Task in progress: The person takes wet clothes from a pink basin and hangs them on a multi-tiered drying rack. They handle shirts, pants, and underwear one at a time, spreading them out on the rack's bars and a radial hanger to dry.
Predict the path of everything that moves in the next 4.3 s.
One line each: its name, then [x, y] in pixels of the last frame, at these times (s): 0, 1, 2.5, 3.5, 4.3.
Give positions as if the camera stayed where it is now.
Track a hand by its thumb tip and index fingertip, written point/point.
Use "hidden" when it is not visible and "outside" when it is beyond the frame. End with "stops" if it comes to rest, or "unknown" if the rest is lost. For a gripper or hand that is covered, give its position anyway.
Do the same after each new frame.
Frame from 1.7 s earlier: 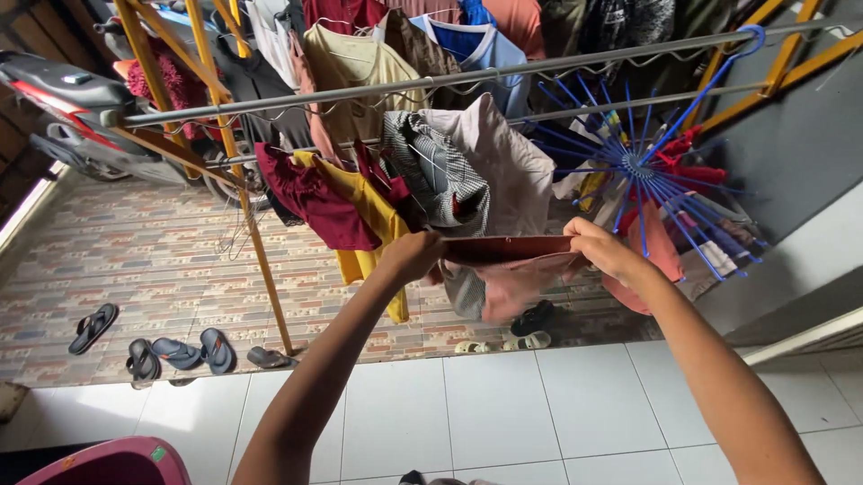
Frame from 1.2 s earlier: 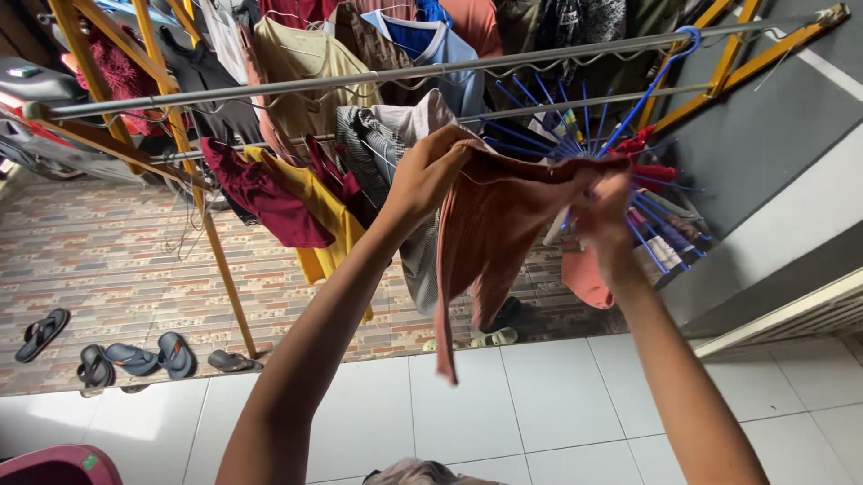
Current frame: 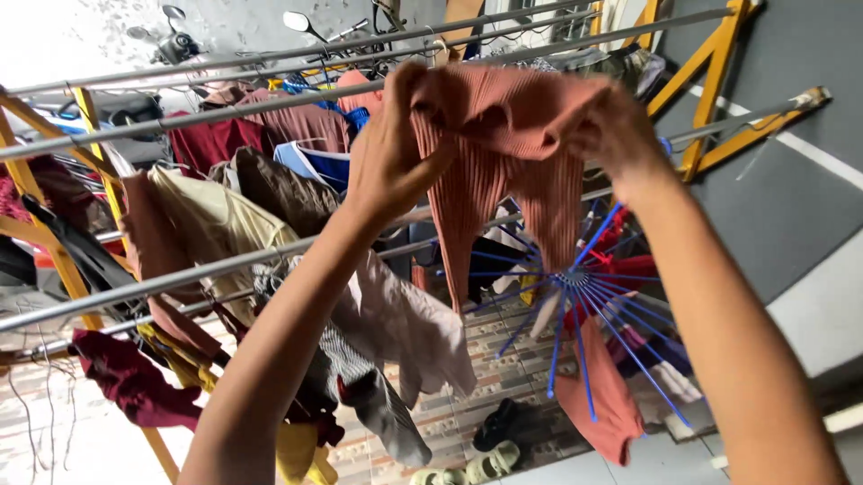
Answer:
salmon ribbed top: [502, 145] [484, 68] [439, 128] stops
left hand: [446, 135]/[424, 70] [472, 53]/outside [437, 117]/[425, 117] outside unknown
right hand: [578, 88]/[566, 106] [561, 4]/[564, 5] [524, 67]/[528, 69] [203, 420]/[208, 416] outside

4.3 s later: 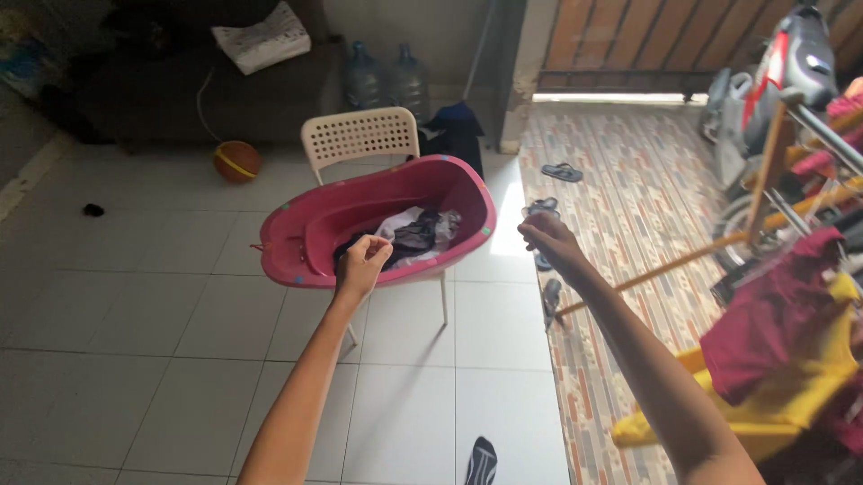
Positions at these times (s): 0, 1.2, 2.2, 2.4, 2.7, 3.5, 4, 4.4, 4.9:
white underwear: [396, 224] [396, 224] [396, 205] [413, 191] [462, 198] [669, 331] [730, 429] outside outside
left hand: [390, 245]/[388, 243] [373, 219]/[372, 219] [396, 220]/[394, 218] [413, 190]/[414, 186] [470, 159]/[480, 156] [723, 304]/[733, 287] [802, 417]/[820, 407] outside outside
right hand: [518, 221]/[521, 223] [424, 191]/[426, 196] [447, 191]/[448, 195] [451, 183]/[456, 188] [461, 185]/[485, 167] [630, 412]/[637, 422] [639, 469]/[607, 456] outside outside

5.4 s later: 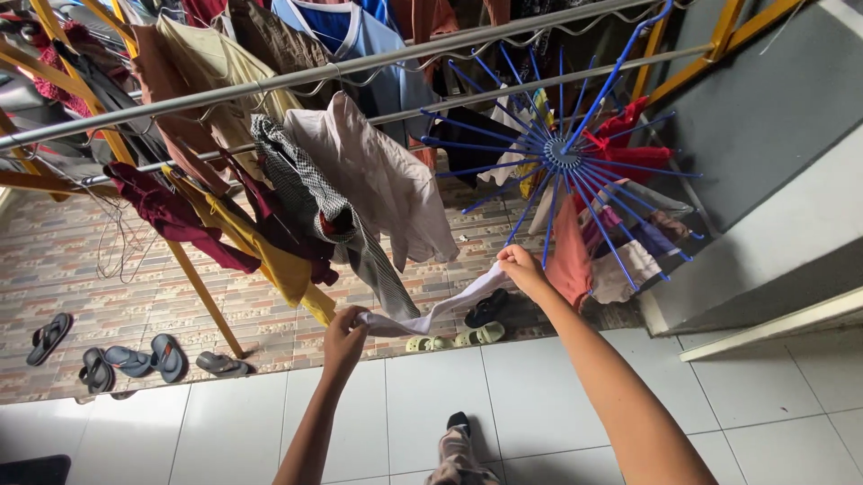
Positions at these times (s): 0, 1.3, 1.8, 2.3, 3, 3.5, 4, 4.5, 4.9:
white underwear: [434, 313] [503, 247] [517, 233] [520, 227] [517, 220] stops
left hand: [367, 325]/[371, 311] [483, 249]/[476, 242] [517, 221]/[509, 215] [519, 222]/[507, 216] [417, 314]/[406, 308] outside outside outside outside
right hand: [498, 262]/[498, 256] [540, 180]/[537, 177] [550, 174]/[546, 168] [562, 166]/[558, 158] [447, 244]/[442, 240] [262, 425]/[254, 419] outside outside outside

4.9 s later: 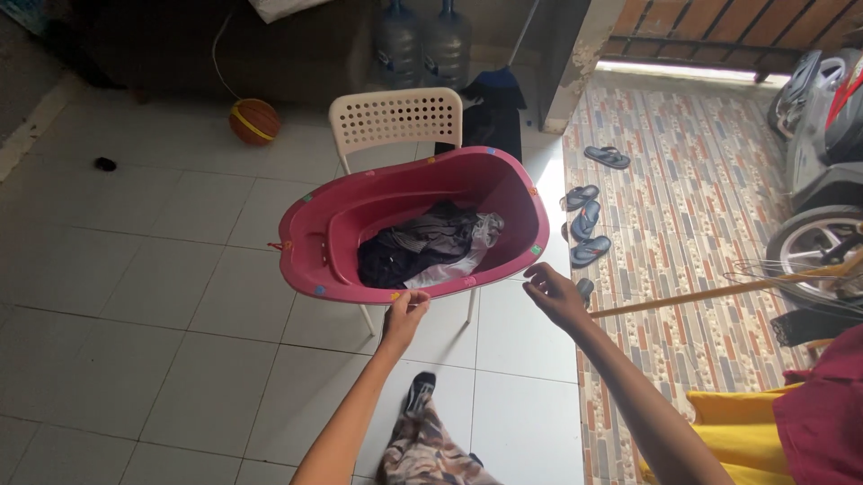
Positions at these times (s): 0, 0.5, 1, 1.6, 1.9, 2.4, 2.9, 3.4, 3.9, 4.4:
dark gray underwear with striped band: [434, 234] [434, 234] [434, 234] [435, 234] [449, 186] [527, 231] [569, 474] outside outside outside
left hand: [426, 302]/[426, 297] [413, 256]/[412, 254] [420, 250]/[415, 255] [417, 249]/[413, 251] [442, 176]/[438, 177] [544, 215]/[546, 214] [572, 434]/[577, 429] outside outside outside
right hand: [524, 285]/[525, 274] [476, 229]/[475, 222] [465, 224]/[464, 220] [475, 229]/[475, 227] [499, 220]/[500, 218] [542, 219]/[566, 202] [638, 454]/[644, 448] outside outside outside

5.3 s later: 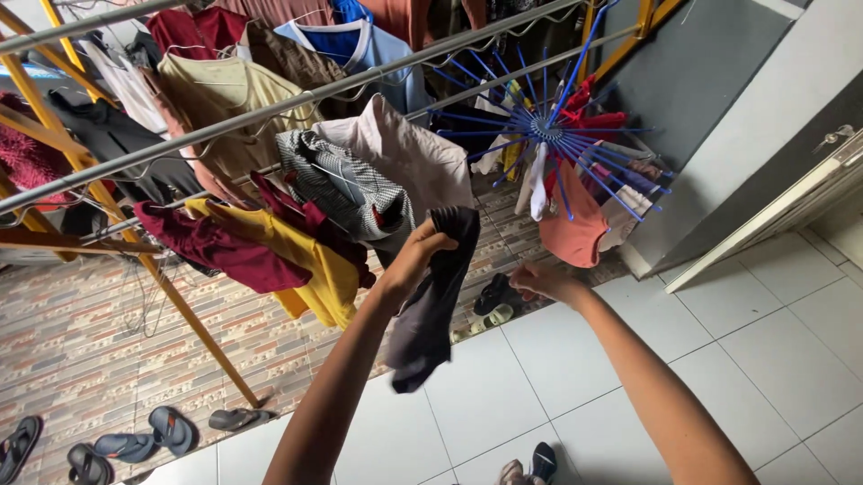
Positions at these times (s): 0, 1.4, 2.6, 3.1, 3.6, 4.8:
dark gray underwear with striped band: [434, 299] [529, 189] [485, 168] [508, 145] [500, 161] [512, 174]
left hand: [455, 246]/[460, 235] [467, 169]/[469, 177] [455, 193]/[453, 197] [485, 166]/[482, 171] [479, 182]/[475, 192] [416, 255]/[409, 256]
right hand: [508, 283]/[512, 283] [554, 181]/[545, 197] [495, 147]/[497, 152] [515, 128]/[516, 131] [505, 147]/[504, 149] [441, 160]/[439, 160]

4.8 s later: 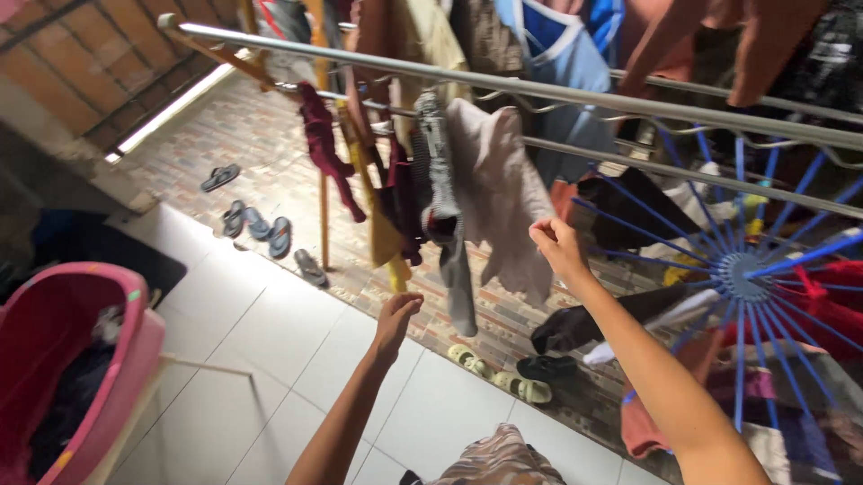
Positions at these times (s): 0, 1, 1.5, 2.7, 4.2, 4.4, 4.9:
navy underwear: [67, 401] [67, 401] [67, 401] [67, 401] outside outside [88, 316]
left hand: [420, 300]/[421, 294] outside [7, 468]/[13, 463] [66, 383]/[69, 382] outside outside [49, 269]/[59, 268]
right hand: [532, 233]/[532, 231] [127, 335]/[135, 327] [47, 322]/[58, 318] [47, 328]/[56, 330] [25, 298]/[44, 282] [14, 292]/[25, 256] [103, 295]/[124, 295]

